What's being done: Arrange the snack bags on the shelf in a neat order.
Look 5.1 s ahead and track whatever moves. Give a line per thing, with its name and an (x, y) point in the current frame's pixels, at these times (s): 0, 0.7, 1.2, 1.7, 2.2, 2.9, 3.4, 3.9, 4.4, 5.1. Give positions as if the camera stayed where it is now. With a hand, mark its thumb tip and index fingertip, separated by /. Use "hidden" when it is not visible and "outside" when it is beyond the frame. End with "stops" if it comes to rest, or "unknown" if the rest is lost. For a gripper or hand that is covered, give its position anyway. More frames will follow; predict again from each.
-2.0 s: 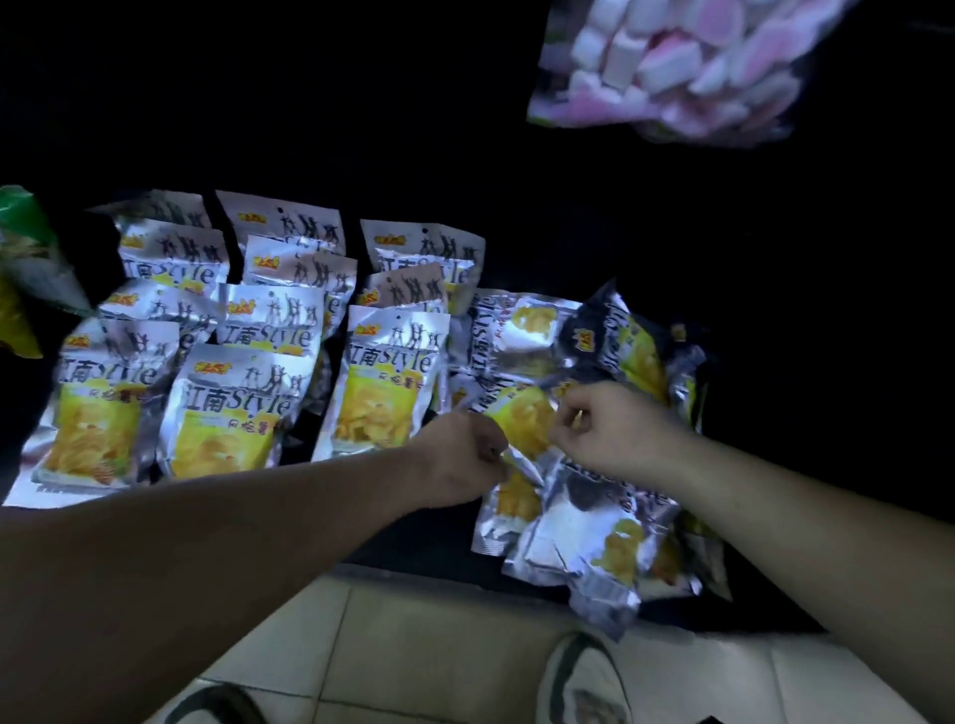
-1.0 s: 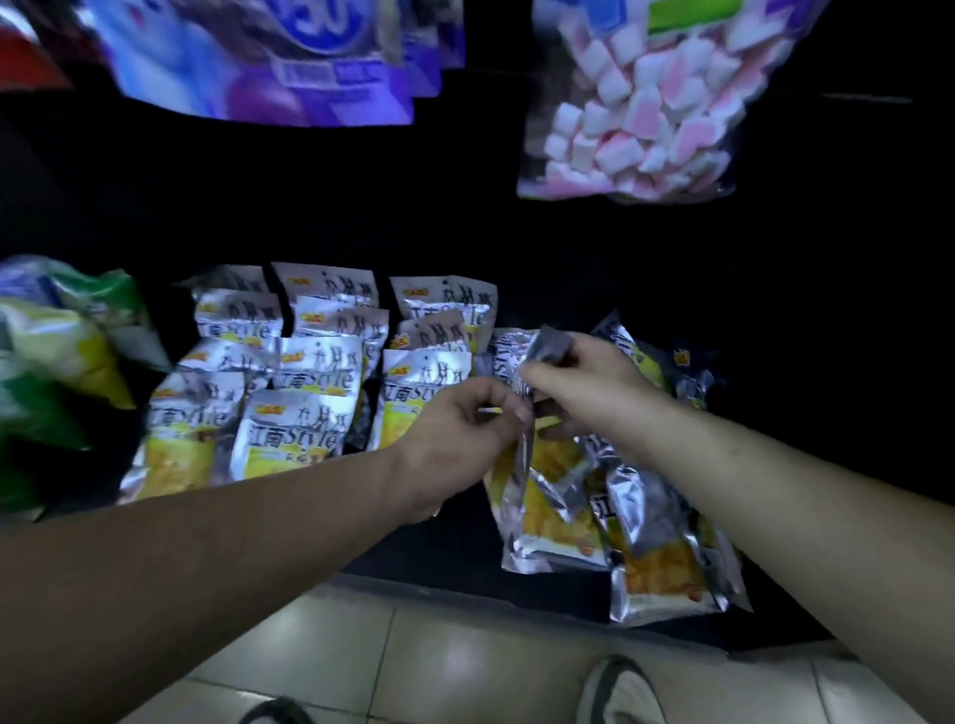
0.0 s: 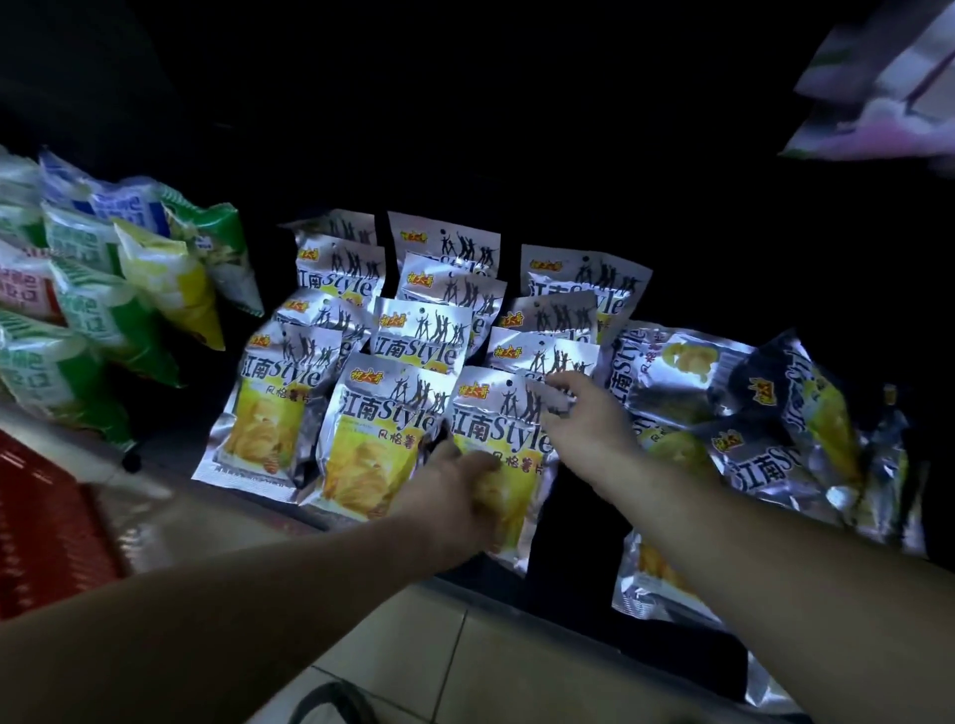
silver and yellow chip bag: (500, 466) (513, 466) (512, 461) (511, 453) (516, 449) (515, 445) (521, 440) (501, 440) stops
silver and yellow chip bag: (671, 445) (671, 445) (671, 445) (671, 445) (671, 445) (671, 445) (671, 445) (682, 471) (702, 474) (746, 489)
crumpled silver chip bag: (768, 470) (768, 470) (768, 470) (768, 470) (768, 470) (768, 470) (768, 470) (800, 496) (816, 478) (811, 455)
left hand: (485, 514)/(499, 461) (514, 508)/(512, 436) (510, 502)/(514, 423) (515, 488)/(509, 408) (518, 484)/(509, 404) (516, 478)/(496, 390) (538, 456)/(528, 388) (710, 543)/(657, 464) (752, 535)/(699, 472) (680, 461)/(665, 446)
right hand: (551, 415)/(545, 378) (567, 406)/(560, 381) (580, 423)/(573, 389) (553, 429)/(554, 363) (577, 374)/(588, 324) (559, 333)/(590, 286) (647, 389)/(648, 381) (776, 547)/(772, 481) (811, 482)/(817, 488) (766, 451)/(760, 470)

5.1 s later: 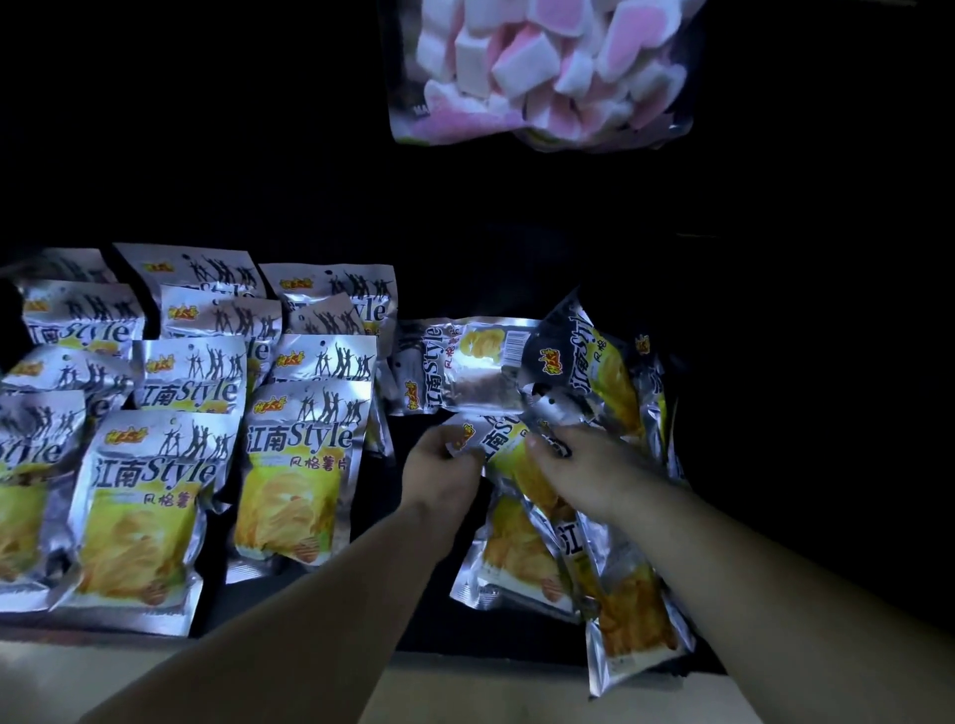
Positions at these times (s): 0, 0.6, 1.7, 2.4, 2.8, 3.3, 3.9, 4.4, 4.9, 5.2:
silver and yellow chip bag: (467, 363) (473, 362) (498, 319) (470, 392) (447, 397) (450, 364) (475, 350) (435, 380) (404, 394) (409, 384)
crumpled silver chip bag: (564, 418) (590, 480) (590, 514) stops
left hand: (476, 447)/(466, 435) (478, 406)/(461, 384) (474, 367)/(471, 325) (429, 418)/(423, 395) (423, 387)/(420, 380) (412, 382)/(422, 334) (424, 425)/(395, 436) (445, 475)/(417, 468) (402, 507)/(415, 488) (426, 486)/(442, 446)
right hand: (528, 423)/(546, 439) (546, 380)/(546, 357) (530, 367)/(540, 323) (519, 345)/(510, 356) (519, 334)/(516, 331) (506, 346)/(545, 323) (518, 337)/(518, 293) (508, 337)/(512, 306) (496, 378)/(490, 314) (489, 382)/(459, 323)

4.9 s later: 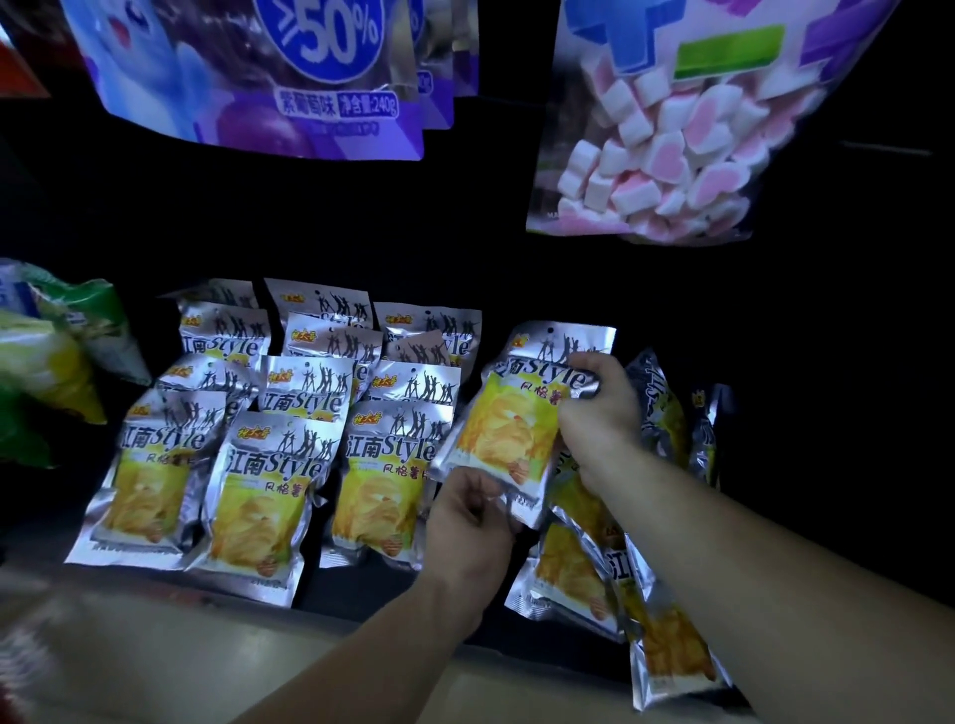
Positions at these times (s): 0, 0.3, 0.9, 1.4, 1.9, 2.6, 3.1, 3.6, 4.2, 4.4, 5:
silver and yellow chip bag: (522, 415) (525, 410) (524, 402) (520, 397) (508, 371) (501, 359) stops
silver and yellow chip bag: (582, 508) (582, 508) (582, 508) (582, 508) (582, 508) (566, 493) (582, 508) (508, 435) (512, 438) (505, 441) (504, 448)
left hand: (486, 512)/(501, 496) (504, 497)/(522, 464) (536, 488)/(533, 429) (532, 490)/(525, 425) (535, 425)/(501, 396) (525, 467)/(510, 448) (574, 493)/(560, 471) (478, 450)/(462, 379) (505, 468)/(490, 406) (528, 514)/(525, 448) (529, 491)/(512, 446)
right hand: (571, 411)/(570, 359) (563, 414)/(543, 364) (569, 416)/(561, 364) (541, 426)/(532, 376) (526, 371)/(528, 354) (531, 401)/(519, 407) (572, 449)/(569, 418) (534, 436)/(548, 367) (537, 434)/(528, 421) (531, 429)/(514, 398) (508, 409)/(514, 375)

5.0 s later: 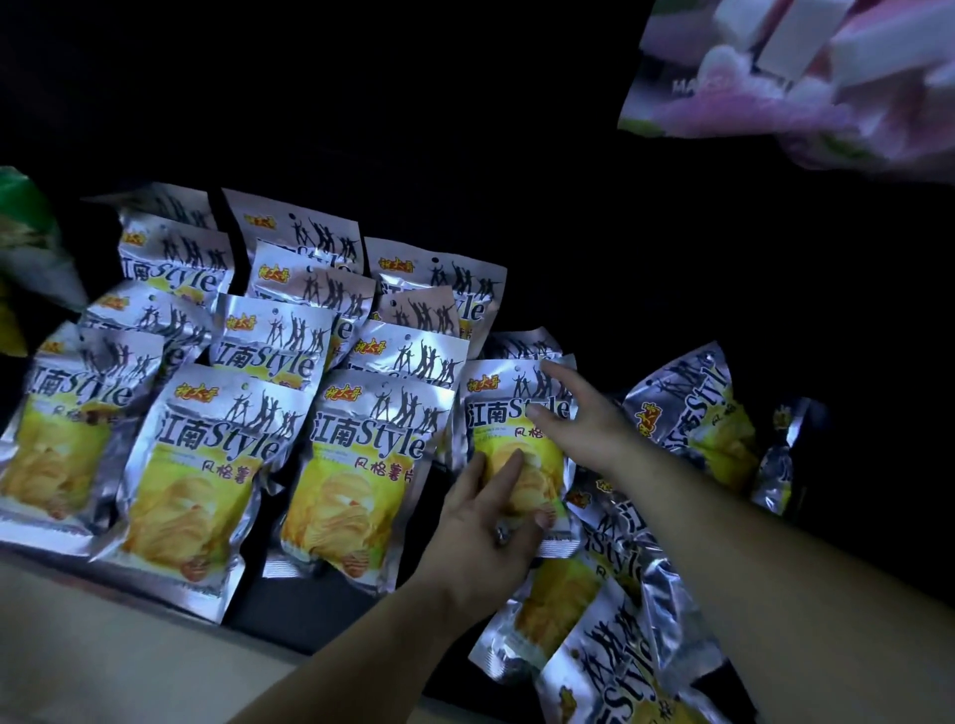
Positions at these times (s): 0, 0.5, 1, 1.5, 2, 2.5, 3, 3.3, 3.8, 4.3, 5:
silver and yellow chip bag: (522, 343) (536, 323) (575, 310) stops
silver and yellow chip bag: (518, 452) (531, 438) (543, 395) (543, 394) (546, 399) (544, 409) (563, 351) stops
silver and yellow chip bag: (619, 687) (619, 687) (619, 687) (619, 687) (619, 687) (619, 687) outside outside outside (604, 712) (616, 616)
left hand: (545, 516)/(527, 451) (542, 521)/(538, 427) (534, 478)/(520, 396) (533, 498)/(522, 406) (544, 504)/(522, 414) (520, 496)/(519, 418) (576, 644)/(531, 650) (588, 709)/(595, 663) (639, 620)/(641, 630) (463, 455)/(436, 486) (504, 498)/(505, 478)
right hand: (528, 400)/(540, 357) (562, 411)/(552, 361) (557, 425)/(582, 354) (535, 423)/(565, 352) (539, 420)/(564, 357) (571, 493)/(561, 454) (647, 672)/(647, 687) (650, 723)/(638, 700) (659, 670)/(678, 656) (705, 497)/(761, 502) (621, 505)/(667, 469)

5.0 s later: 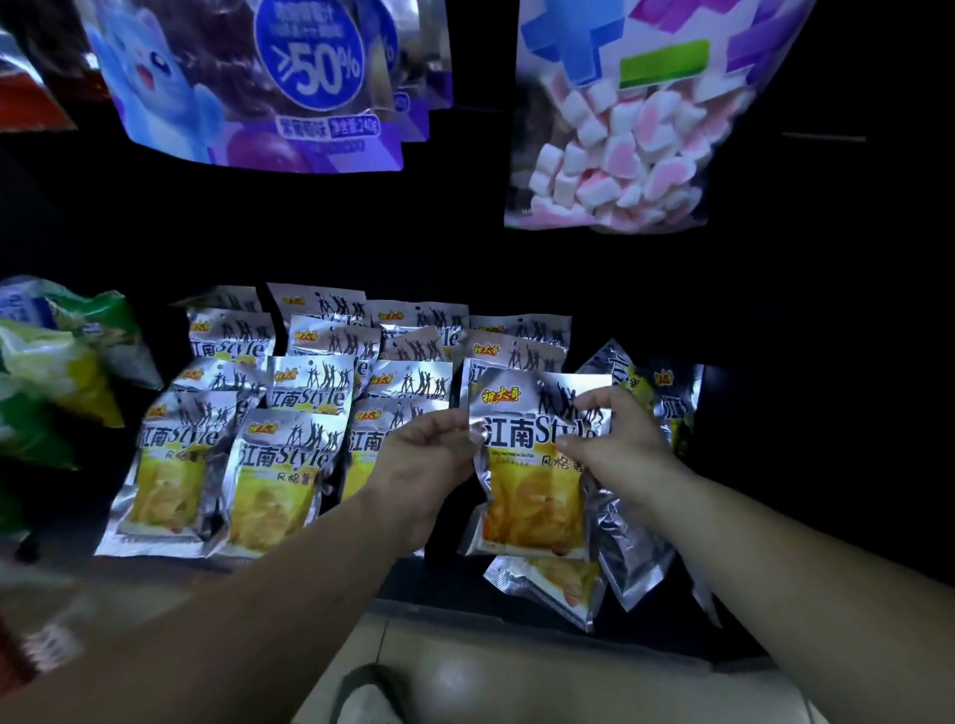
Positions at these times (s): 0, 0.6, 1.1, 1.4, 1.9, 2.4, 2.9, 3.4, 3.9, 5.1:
silver and yellow chip bag: (534, 463) (512, 477) (492, 491) (494, 418) (503, 419) (516, 393) stops
silver and yellow chip bag: (560, 579) (560, 579) (560, 579) (560, 579) (560, 579) (575, 539) (612, 553) (521, 532) (502, 481) (493, 488)
left hand: (482, 439)/(482, 428) (466, 471)/(470, 414) (434, 496)/(463, 467) (464, 452)/(471, 413) (508, 514)/(508, 444) (573, 574)/(542, 523) (601, 576)/(599, 523) (496, 542)/(497, 485) (443, 503)/(461, 485) (511, 545)/(486, 479)
right hand: (556, 437)/(577, 408) (547, 442)/(553, 411) (562, 476)/(540, 426) (547, 437)/(537, 375) (556, 434)/(535, 373) (600, 535)/(577, 489) (601, 501)/(614, 462) (539, 483)/(555, 450) (552, 464)/(560, 417) (508, 487)/(510, 456)

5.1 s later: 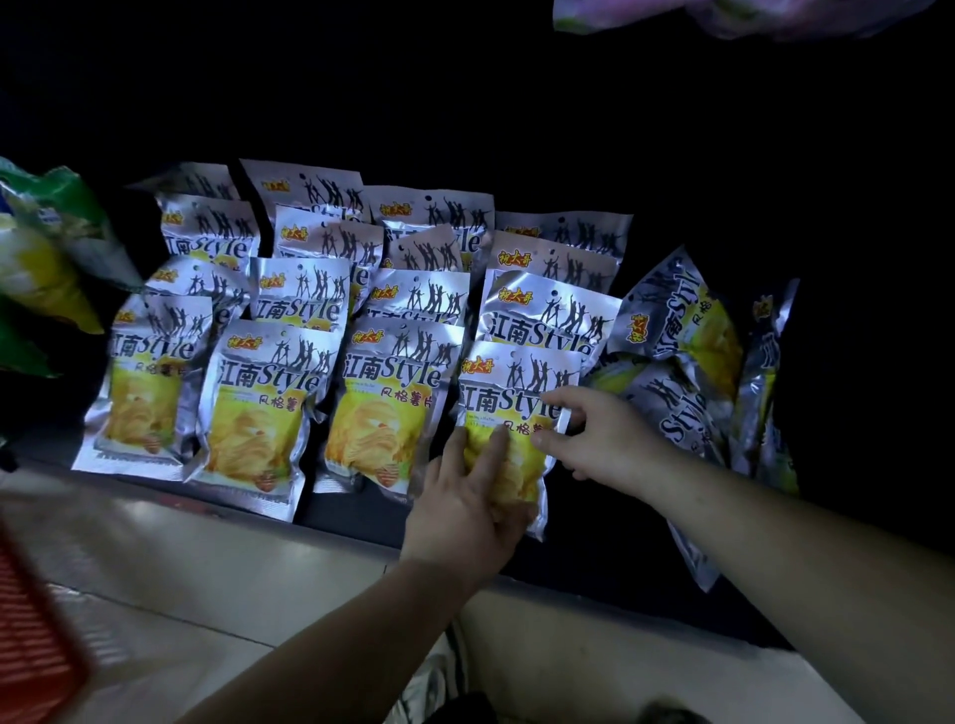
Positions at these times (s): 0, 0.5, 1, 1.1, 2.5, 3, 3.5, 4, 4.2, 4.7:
silver and yellow chip bag: (510, 433) (520, 444) (520, 444) (523, 450) (476, 580) stops
silver and yellow chip bag: (761, 366) (761, 366) (761, 366) (761, 366) (726, 373) (638, 402) (594, 516) (589, 472) (587, 461) (597, 465)
silver and yellow chip bag: (776, 460) (776, 460) (776, 460) (776, 460) (776, 460) (776, 460) (772, 493) (752, 477) (759, 488) (693, 538)
left hand: (529, 499)/(504, 419) (543, 528)/(524, 433) (542, 517)/(519, 422) (545, 507)/(525, 417) (716, 394)/(731, 392) (627, 329)/(621, 328) (593, 423)/(584, 409) (608, 407)/(635, 363) (585, 413)/(616, 354) (572, 442)/(603, 358)
right hand: (530, 431)/(536, 393) (554, 446)/(543, 407) (585, 441)/(573, 420) (609, 442)/(603, 436) (756, 414)/(747, 391) (745, 363)/(800, 355) (775, 509)/(777, 509) (762, 572)/(741, 561) (786, 529)/(764, 521) (667, 492)/(672, 468)

